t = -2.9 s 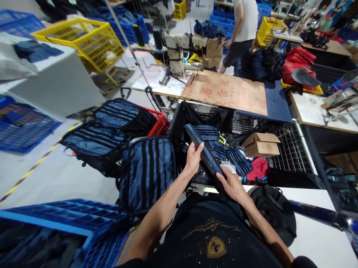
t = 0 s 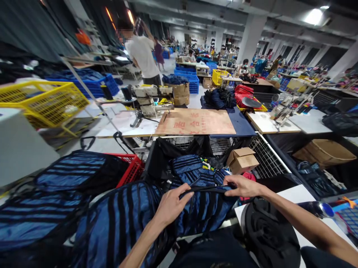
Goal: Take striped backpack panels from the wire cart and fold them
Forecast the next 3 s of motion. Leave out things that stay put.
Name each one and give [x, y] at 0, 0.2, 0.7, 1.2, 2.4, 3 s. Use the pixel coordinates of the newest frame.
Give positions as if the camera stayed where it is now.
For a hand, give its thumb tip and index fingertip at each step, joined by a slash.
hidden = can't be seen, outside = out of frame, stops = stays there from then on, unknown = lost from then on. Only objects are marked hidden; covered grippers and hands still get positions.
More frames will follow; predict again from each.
blue and black striped backpack panel: [204, 207] [201, 190] [206, 189] [203, 196] [203, 196] [162, 207]
left hand: [192, 192]/[192, 194] [185, 178]/[189, 173] [179, 183]/[190, 173] [201, 195]/[201, 185] [183, 198]/[181, 192] [63, 219]/[74, 208]
right hand: [225, 194]/[226, 190] [220, 185]/[222, 185] [229, 171]/[229, 172] [220, 187]/[205, 179] [219, 185]/[213, 181] [185, 178]/[190, 176]

